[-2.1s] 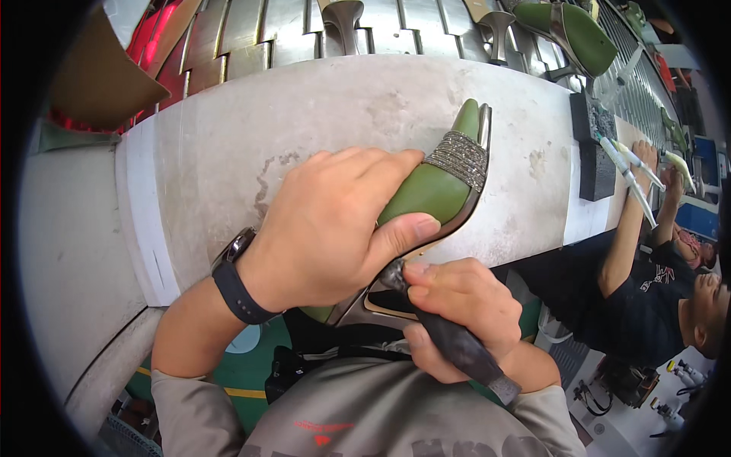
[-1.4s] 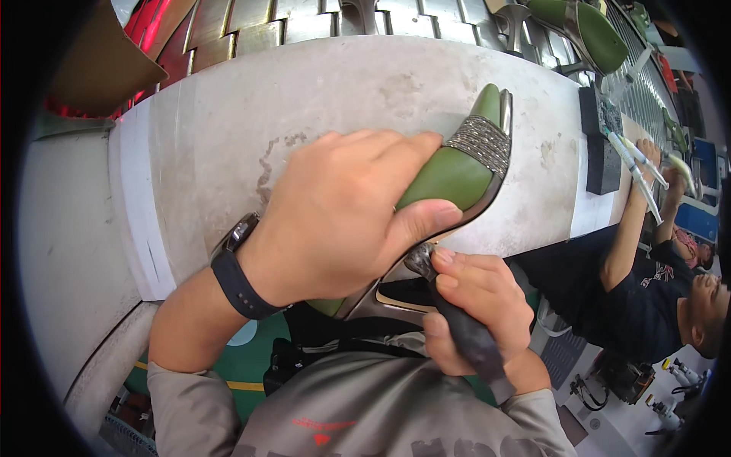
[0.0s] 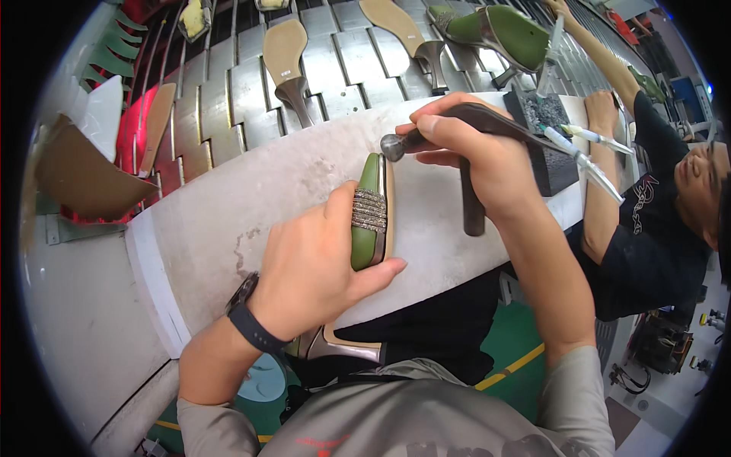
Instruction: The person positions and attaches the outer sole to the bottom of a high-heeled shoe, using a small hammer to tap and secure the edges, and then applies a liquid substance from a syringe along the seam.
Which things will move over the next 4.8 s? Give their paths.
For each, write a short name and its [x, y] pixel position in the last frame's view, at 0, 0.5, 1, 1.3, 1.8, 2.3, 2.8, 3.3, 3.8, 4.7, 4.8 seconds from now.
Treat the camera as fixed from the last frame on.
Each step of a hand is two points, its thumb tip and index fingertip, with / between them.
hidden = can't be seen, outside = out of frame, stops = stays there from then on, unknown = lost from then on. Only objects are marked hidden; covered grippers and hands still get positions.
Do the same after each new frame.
green and silver high-heeled shoe: [361, 249] [340, 321] [331, 360] [304, 313] [294, 279] [291, 283] [295, 275] [288, 271] [274, 275] [281, 285] [286, 285]
small cobbler's hammer: [471, 123] [556, 282] [606, 444] [461, 402] [456, 343] [432, 379] [435, 409] [429, 304] [423, 363] [385, 272] [367, 246]
left hand: [390, 264]/[360, 184] [402, 322]/[378, 168] [438, 367]/[456, 342] [375, 363]/[335, 345] [366, 329]/[319, 321] [340, 336]/[331, 328] [366, 328]/[325, 321] [362, 327]/[320, 317] [344, 324]/[313, 307] [339, 345]/[325, 337] [339, 345]/[327, 339]
right hand: [424, 129]/[417, 126] [501, 277]/[503, 225] outside/[531, 405] [411, 406]/[401, 382] [413, 353]/[406, 319] [384, 375]/[372, 349] [394, 412]/[384, 389] [387, 311]/[383, 283] [380, 377]/[391, 325] [342, 312]/[348, 283] [321, 290]/[329, 266]

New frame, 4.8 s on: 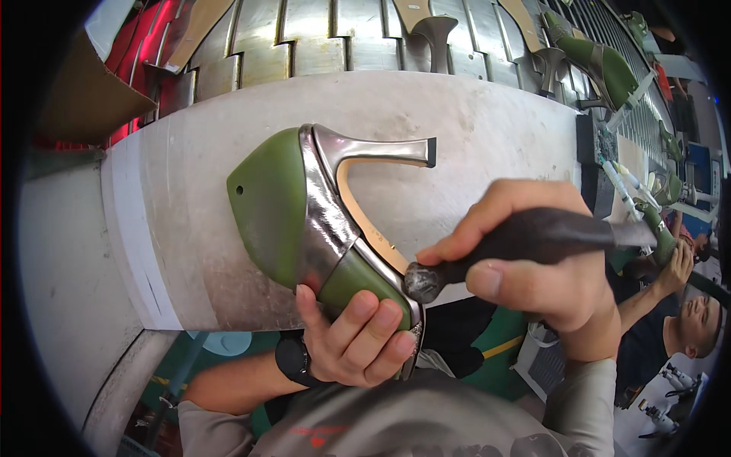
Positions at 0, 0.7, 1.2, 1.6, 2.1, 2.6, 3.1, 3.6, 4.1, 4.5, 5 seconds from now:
green and silver high-heeled shoe: [345, 254] [341, 278] [333, 282] [325, 282] [351, 285] [366, 286] [357, 283] [362, 289] [363, 305] [357, 306] [348, 305]
small cobbler's hammer: [539, 238] [506, 245] [467, 222] [467, 212] [478, 240] [554, 333] [544, 338] [609, 305] [518, 322] [503, 278] [488, 250]
left hand: [398, 332]/[408, 329] [296, 224]/[305, 159] [312, 190]/[334, 152] [295, 185]/[320, 150] [329, 184]/[344, 143] [366, 211]/[368, 155] [354, 204]/[356, 157] [347, 210]/[357, 158] [365, 218]/[368, 168] [351, 220]/[369, 170] [322, 211]/[352, 175]
right hand: [479, 279]/[457, 246] [578, 190]/[507, 195] [523, 154]/[478, 172] [492, 135]/[452, 165] [505, 172]/[469, 199] [614, 321]/[587, 307] [612, 335]/[580, 304] [676, 283]/[632, 285] [586, 281]/[528, 272] [616, 247]/[556, 223] [534, 199]/[456, 212]

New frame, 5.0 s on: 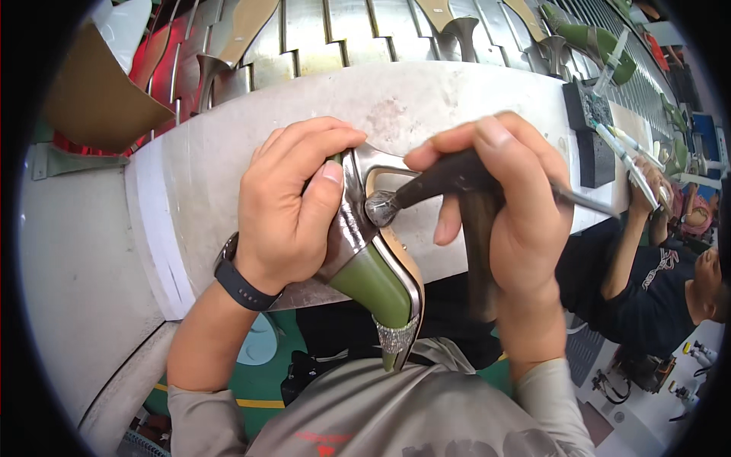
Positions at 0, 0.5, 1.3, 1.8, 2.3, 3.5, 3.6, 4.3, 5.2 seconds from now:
green and silver high-heeled shoe: [358, 251] [350, 249] [341, 281] [335, 279] [334, 280] [330, 264] [324, 266] [318, 275] [309, 278]
small cobbler's hammer: [474, 181] [495, 216] [507, 144] stops
syringe with green needle hub: [625, 160] [625, 160] [625, 160] [625, 160] [625, 160] [629, 171] [625, 176] [388, 329] [398, 360]
left hand: [330, 166]/[354, 137] [318, 162]/[342, 136] [327, 206]/[350, 156] [325, 204]/[347, 155] [318, 208]/[338, 156] [291, 183]/[303, 149] [295, 183]/[305, 149] [303, 189]/[305, 154] [284, 191]/[297, 151]
right hand: [497, 120]/[438, 148] [471, 183]/[446, 200] [380, 248]/[375, 166] [376, 245]/[364, 171] [371, 248]/[358, 178] [617, 174]/[618, 135] [613, 194]/[619, 143] outside/[390, 349] outside/[423, 367]

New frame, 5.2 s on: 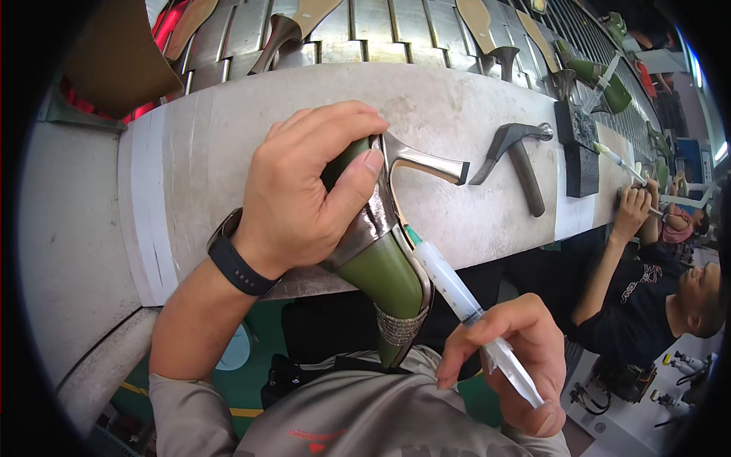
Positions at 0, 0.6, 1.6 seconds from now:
syringe with green needle hub: [466, 306] [467, 327] [462, 382]
right hand: [556, 426]/[481, 317] [529, 428]/[487, 343] outside/[459, 403]

